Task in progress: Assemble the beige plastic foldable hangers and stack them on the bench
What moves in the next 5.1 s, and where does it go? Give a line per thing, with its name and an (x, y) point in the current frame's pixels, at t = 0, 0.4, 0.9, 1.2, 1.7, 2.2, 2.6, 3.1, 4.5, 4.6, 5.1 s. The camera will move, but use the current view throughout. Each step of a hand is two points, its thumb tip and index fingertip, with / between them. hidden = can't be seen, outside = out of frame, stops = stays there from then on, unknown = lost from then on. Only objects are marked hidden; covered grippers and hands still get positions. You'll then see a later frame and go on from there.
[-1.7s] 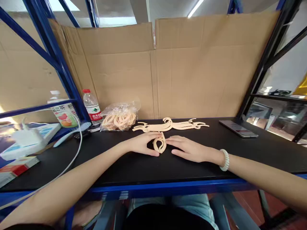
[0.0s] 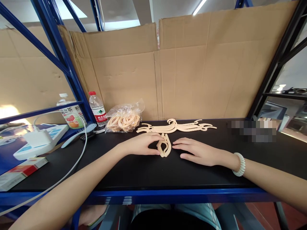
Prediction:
beige foldable hanger: (174, 128) (174, 128) (174, 128) (174, 128) (175, 128) (177, 116) (174, 119) (172, 122) (172, 118) (172, 116) (179, 132)
left hand: (161, 154)/(168, 143) (146, 130)/(149, 130) (151, 135)/(153, 133) (152, 134)/(152, 134) (153, 132)/(154, 133) (152, 129)/(154, 125) (154, 129)/(156, 128) (159, 132)/(158, 127) (156, 127)/(154, 128) (156, 127)/(153, 127) (161, 126)/(158, 129)
right hand: (181, 157)/(171, 149) (193, 138)/(189, 137) (202, 132)/(197, 129) (200, 131)/(197, 131) (197, 130)/(198, 134) (202, 121)/(202, 122) (201, 123)/(200, 121) (198, 125)/(197, 124) (202, 120)/(197, 117) (199, 121)/(195, 117) (201, 112)/(196, 116)

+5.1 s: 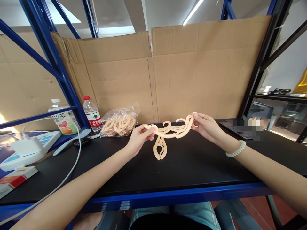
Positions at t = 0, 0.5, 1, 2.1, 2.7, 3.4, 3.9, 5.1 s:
beige foldable hanger: (173, 134) (173, 141) (175, 141) (178, 150) (177, 150) (173, 147) stops
left hand: (156, 129)/(154, 132) (166, 137)/(163, 139) (168, 139)/(165, 142) (162, 144)/(165, 140) (161, 161)/(167, 151) (159, 159)/(166, 151) (159, 157)/(165, 149) (152, 146)/(157, 143)
right hand: (194, 114)/(189, 118) (175, 138)/(173, 142) (175, 138)/(179, 144) (178, 139)/(188, 146) (184, 168)/(172, 147) (175, 159)/(168, 145) (173, 158)/(167, 144) (179, 152)/(174, 145)

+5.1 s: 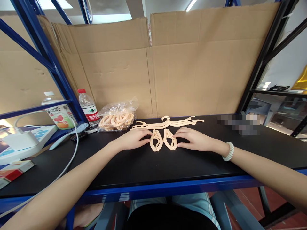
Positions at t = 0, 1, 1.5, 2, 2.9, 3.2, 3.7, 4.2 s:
left hand: (150, 140)/(155, 137) (149, 140)/(155, 138) (149, 139)/(155, 138) (146, 136)/(149, 135) (146, 136)/(149, 128) (148, 134)/(150, 129) (145, 132)/(146, 131) (144, 131)/(145, 131)
right hand: (177, 146)/(172, 140) (175, 138)/(168, 134) (173, 140)/(167, 136) (184, 133)/(182, 135) (192, 133)/(190, 135) (192, 129)/(189, 127) (190, 128)/(185, 126) (188, 127)/(188, 130)

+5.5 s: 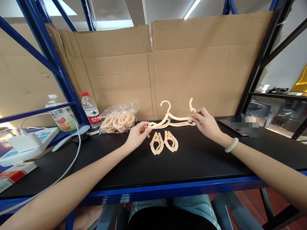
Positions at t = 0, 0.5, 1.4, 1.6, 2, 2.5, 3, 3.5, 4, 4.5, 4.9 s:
beige foldable hanger: (168, 115) (171, 117) (171, 133) (172, 137) (172, 136) (173, 139) (175, 145) (177, 148) (178, 149) (180, 148) (186, 139)
left hand: (152, 128)/(151, 125) (153, 129)/(151, 127) (153, 125)/(152, 127) (160, 128)/(157, 131) (163, 131)/(159, 134) (165, 134)/(162, 134) (166, 134)/(165, 136) (168, 136)/(166, 140) (170, 137)/(168, 139) (169, 136)/(167, 136) (158, 131)/(156, 126)
right hand: (193, 118)/(191, 120) (197, 116)/(191, 117) (193, 115)/(191, 112) (187, 120)/(182, 119) (176, 134)/(170, 129) (176, 137)/(169, 131) (173, 139)/(172, 142) (172, 140)/(175, 145) (172, 141)/(174, 144) (174, 137)/(181, 143) (182, 131)/(192, 134)

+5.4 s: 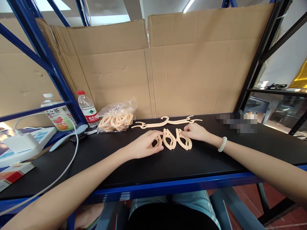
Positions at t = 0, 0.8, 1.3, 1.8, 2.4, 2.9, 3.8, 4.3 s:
beige foldable hanger: (156, 141) (154, 138) (153, 135) (152, 133) (152, 137) stops
beige foldable hanger: (184, 139) (180, 134) (179, 133) (178, 131) (179, 135) stops
left hand: (162, 147)/(166, 135) (170, 164)/(172, 142) (168, 157)/(169, 139) (168, 154)/(168, 140) (157, 133)/(159, 128) (142, 127)/(145, 125) (141, 131)/(145, 126) (142, 131)/(145, 126)
right hand: (180, 132)/(190, 135) (175, 156)/(169, 134) unknown

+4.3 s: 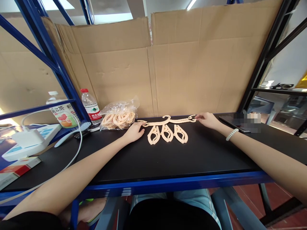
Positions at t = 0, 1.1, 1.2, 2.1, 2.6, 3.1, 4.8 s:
beige foldable hanger: (169, 121) (169, 121) (168, 120) (171, 113) (174, 106) (166, 113) (161, 108)
left hand: (144, 129)/(146, 124) (144, 129)/(147, 124) (144, 129)/(147, 124) (145, 125)/(144, 125) (150, 124)/(147, 119) (156, 131)/(155, 122) (143, 122)/(142, 120)
right hand: (199, 119)/(195, 119) (190, 122)/(188, 123) (189, 123)/(188, 123) (191, 116)/(193, 119) (198, 111)/(198, 113) (193, 114)/(193, 116) (192, 114)/(193, 119)

